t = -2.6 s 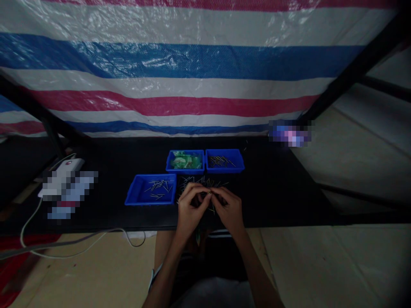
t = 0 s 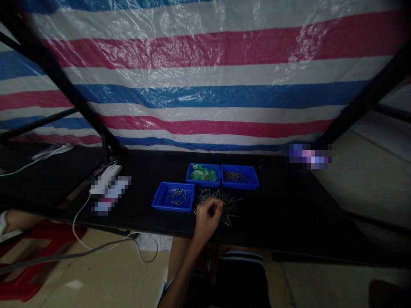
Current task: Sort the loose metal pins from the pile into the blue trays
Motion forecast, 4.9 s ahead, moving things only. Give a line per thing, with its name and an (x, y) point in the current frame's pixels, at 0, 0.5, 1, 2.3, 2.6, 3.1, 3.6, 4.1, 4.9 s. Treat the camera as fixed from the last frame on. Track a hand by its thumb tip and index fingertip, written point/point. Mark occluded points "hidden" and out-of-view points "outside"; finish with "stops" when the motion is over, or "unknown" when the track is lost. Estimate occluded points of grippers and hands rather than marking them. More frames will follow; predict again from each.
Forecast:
thin metal pin: hidden hidden hidden (230, 201) (224, 201) (220, 200) stops
left hand: (221, 202)/(224, 208) (221, 202)/(224, 207) (218, 200)/(222, 206) (219, 203)/(218, 191) (222, 204)/(226, 203) stops

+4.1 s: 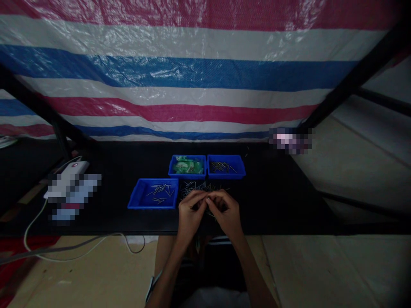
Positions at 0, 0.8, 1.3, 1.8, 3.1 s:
thin metal pin: (207, 196) (208, 196) (231, 163) hidden hidden
right hand: (208, 200)/(208, 197) (209, 199)/(209, 198) (233, 165)/(233, 163) (228, 189)/(228, 185) (211, 198)/(208, 197)

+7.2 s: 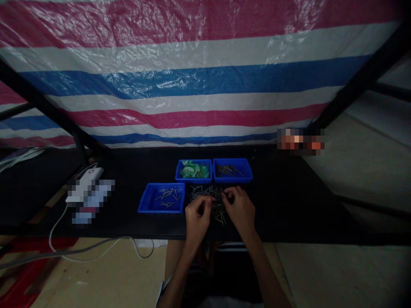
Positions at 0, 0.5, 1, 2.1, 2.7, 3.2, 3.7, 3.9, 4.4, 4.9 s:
smartphone with white and red screen: (120, 184) (18, 25) (18, 25) (85, 205) (91, 205) (121, 197) (122, 197) stops
thin metal pin: hidden (224, 193) (215, 199) (218, 200) (218, 199) stops
left hand: (210, 198)/(215, 201) (210, 198)/(215, 202) (213, 201)/(214, 200) (100, 202)/(80, 197) (96, 211)/(68, 211) (125, 204)/(104, 199) (126, 203)/(104, 199) (126, 203)/(101, 200) (183, 203)/(185, 198) (218, 201)/(217, 197)
right hand: (224, 193)/(225, 194) (226, 192)/(226, 194) (218, 201)/(216, 202) (219, 201)/(221, 200) (220, 201)/(221, 199) (220, 201)/(221, 200) (221, 200)/(222, 199) (221, 199)/(222, 199) (218, 199)/(220, 199) (219, 199)/(218, 198)

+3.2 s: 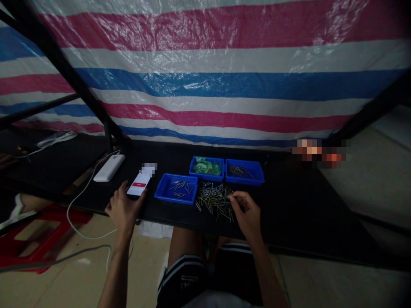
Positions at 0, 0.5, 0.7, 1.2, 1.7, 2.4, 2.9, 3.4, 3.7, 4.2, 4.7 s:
left hand: (143, 188)/(126, 181) (144, 188)/(125, 181) (144, 188)/(124, 181) (198, 192)/(200, 188) (229, 197)/(228, 194) (228, 198)/(229, 195) stops

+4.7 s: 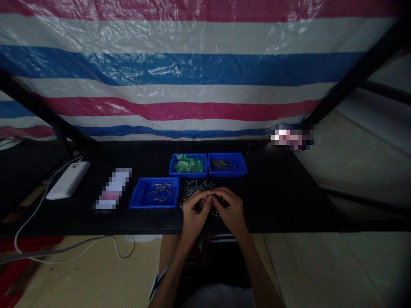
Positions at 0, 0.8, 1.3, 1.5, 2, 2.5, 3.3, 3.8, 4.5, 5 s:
thin metal pin: hidden hidden hidden (221, 207) (209, 193) (213, 193) stops
left hand: (211, 197)/(215, 193) (203, 193)/(207, 193) (204, 192)/(209, 193) (204, 192)/(209, 193) (208, 195)/(210, 193) (210, 196)/(212, 193) stops
right hand: (213, 195)/(209, 194) (228, 179)/(226, 177) (224, 205)/(222, 200) (224, 207)/(224, 208) (210, 197)/(208, 196) (212, 198)/(208, 197) (214, 198)/(209, 194) stops

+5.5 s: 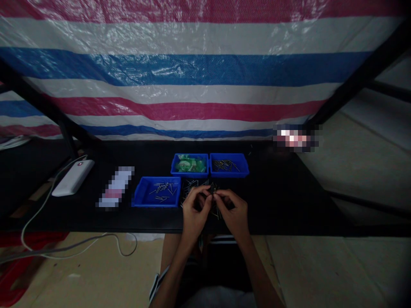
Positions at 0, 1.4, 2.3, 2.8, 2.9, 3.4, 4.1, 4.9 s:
left hand: (210, 196)/(209, 189) (211, 196)/(214, 194) (213, 198)/(215, 196) (214, 200)/(217, 196) (214, 199)/(217, 196) (214, 199)/(216, 195) stops

